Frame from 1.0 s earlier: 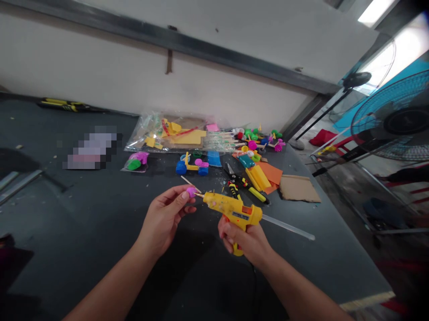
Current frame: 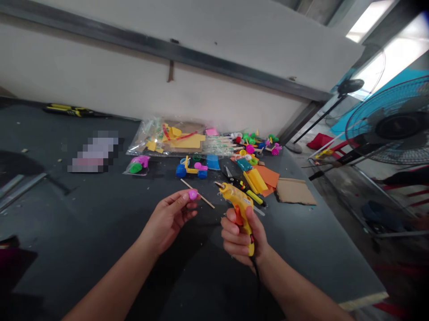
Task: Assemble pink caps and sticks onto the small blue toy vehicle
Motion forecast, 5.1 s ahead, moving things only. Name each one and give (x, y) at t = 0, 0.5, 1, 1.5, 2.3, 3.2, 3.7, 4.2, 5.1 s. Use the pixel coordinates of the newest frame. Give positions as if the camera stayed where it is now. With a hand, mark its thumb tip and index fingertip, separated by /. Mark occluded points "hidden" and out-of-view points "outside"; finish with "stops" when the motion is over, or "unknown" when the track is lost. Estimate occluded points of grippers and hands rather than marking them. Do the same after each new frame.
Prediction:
yellow hot glue gun: (239, 205) (342, 185) (341, 200) (299, 198) hidden (294, 204) stops
pink plastic cap: (193, 194) (188, 191) (171, 167) (166, 166) (157, 165) (172, 162) (177, 163) (175, 164) (179, 168)
left hand: (191, 195)/(195, 193) (188, 192)/(188, 188) (168, 172)/(171, 167) unknown
right hand: (247, 206)/(233, 218) (354, 201)/(330, 203) (324, 202)/(320, 201) (299, 209)/(305, 202) (295, 156)/(286, 171) (187, 172)/(187, 160) (187, 169)/(187, 164) (186, 170)/(186, 168) (188, 172)/(187, 169)

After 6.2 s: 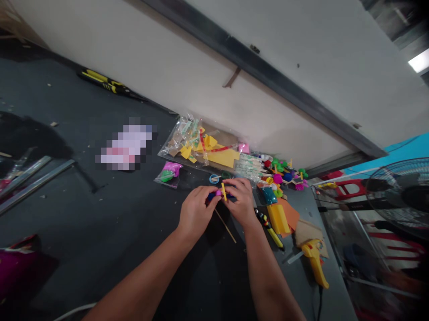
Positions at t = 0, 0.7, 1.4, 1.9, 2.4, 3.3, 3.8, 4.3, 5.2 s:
pink plastic cap: (219, 193) (219, 193) (220, 192) (220, 190) (219, 189) (218, 188) (215, 185) stops
small blue toy vehicle: (223, 193) (224, 194) (224, 193) (224, 191) (223, 190) (222, 188) (218, 185) stops
left hand: (218, 196)/(219, 192) (219, 196)/(219, 191) (219, 196)/(220, 190) (217, 194)/(219, 189) (217, 193)/(218, 188) (207, 196)/(214, 187) (210, 200)/(215, 183) (210, 190)/(211, 179) (210, 189)/(211, 186)

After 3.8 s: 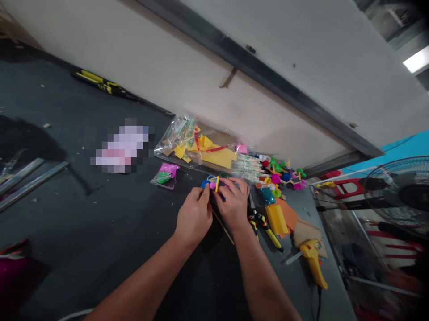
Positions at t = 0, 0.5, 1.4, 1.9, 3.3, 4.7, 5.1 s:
left hand: (207, 201)/(213, 184) (207, 192)/(209, 180) (207, 190)/(208, 187) (209, 192)/(209, 187) (204, 197)/(212, 186) (192, 187)/(197, 168) (207, 201)/(215, 178)
right hand: (216, 191)/(216, 193) (218, 191)/(217, 187) (217, 190)/(213, 189) (217, 190)/(213, 190) (218, 189)/(214, 190) (250, 202)/(243, 202) (242, 254)/(243, 267)

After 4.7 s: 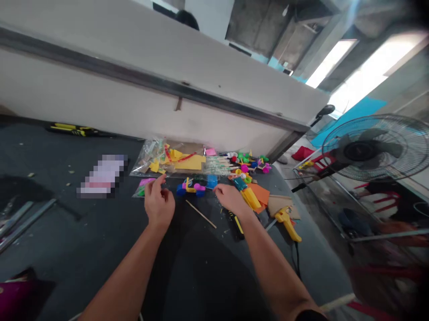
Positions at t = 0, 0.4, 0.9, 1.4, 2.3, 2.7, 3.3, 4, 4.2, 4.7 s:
thin wooden stick: (201, 214) (201, 214) (201, 214) (201, 214) (201, 214) (201, 214) (201, 214) (201, 214) (201, 214) (220, 213)
left hand: (166, 191)/(166, 175) (173, 193)/(174, 176) (254, 290)/(255, 293) (242, 299)/(225, 320) outside (189, 303)/outside (217, 257)/(215, 233) (207, 245)/(206, 226) (191, 235)/(192, 232) (184, 233)/(184, 242)
right hand: (219, 190)/(214, 193) (216, 230)/(221, 241) outside (276, 319)/(262, 310) outside (286, 264)/(277, 263) (219, 265)/(223, 229) (214, 261)/(219, 227) (213, 236)/(214, 221) (228, 226)/(227, 221)

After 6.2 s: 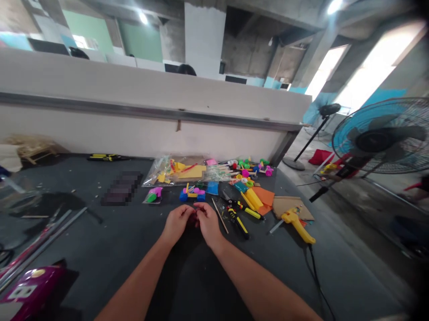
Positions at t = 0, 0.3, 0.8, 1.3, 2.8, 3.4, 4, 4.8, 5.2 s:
small clear bag of pink and green parts: (153, 195) (153, 195) (153, 195) (154, 197) (193, 219) (193, 221) (192, 220) (189, 224) (188, 224)
left hand: (193, 208)/(195, 215) (195, 210)/(197, 207) (189, 218)/(197, 211) (157, 199)/(152, 198) (188, 210)/(194, 207) (187, 213)/(185, 195) (190, 216)/(194, 207) (188, 220)/(194, 214) (187, 219)/(193, 215)
right hand: (198, 212)/(194, 206) (196, 212)/(195, 205) (195, 209)/(194, 213) (189, 220)/(189, 221) (203, 208)/(203, 209) (192, 219)/(190, 216) (194, 217)/(192, 216) (192, 220)/(191, 219) (190, 222)/(188, 216)

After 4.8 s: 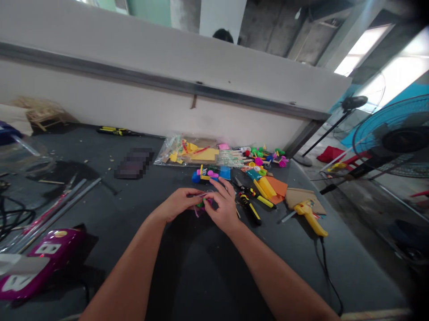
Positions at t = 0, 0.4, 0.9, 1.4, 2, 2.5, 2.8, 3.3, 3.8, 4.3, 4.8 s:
small clear bag of pink and green parts: (203, 204) (201, 204) (201, 206) (201, 204) (201, 204) (198, 205) (158, 172) (170, 173) stops
left hand: (204, 200)/(209, 195) (201, 199)/(207, 196) (203, 200)/(207, 195) (203, 199)/(206, 196) (203, 198)/(207, 195) (198, 199)/(201, 195) (157, 174)/(157, 166) (165, 178)/(161, 168) (209, 191)/(210, 199) (207, 194)/(206, 199) (208, 198)/(204, 200)
right hand: (207, 200)/(205, 199) (205, 202)/(202, 196) (206, 200)/(204, 199) (210, 199)/(207, 197) (207, 198)/(206, 196) (218, 197)/(214, 198) (219, 195)/(210, 199) (211, 195)/(205, 191) (209, 195)/(211, 194) (207, 196)/(207, 195) (206, 198)/(206, 196)

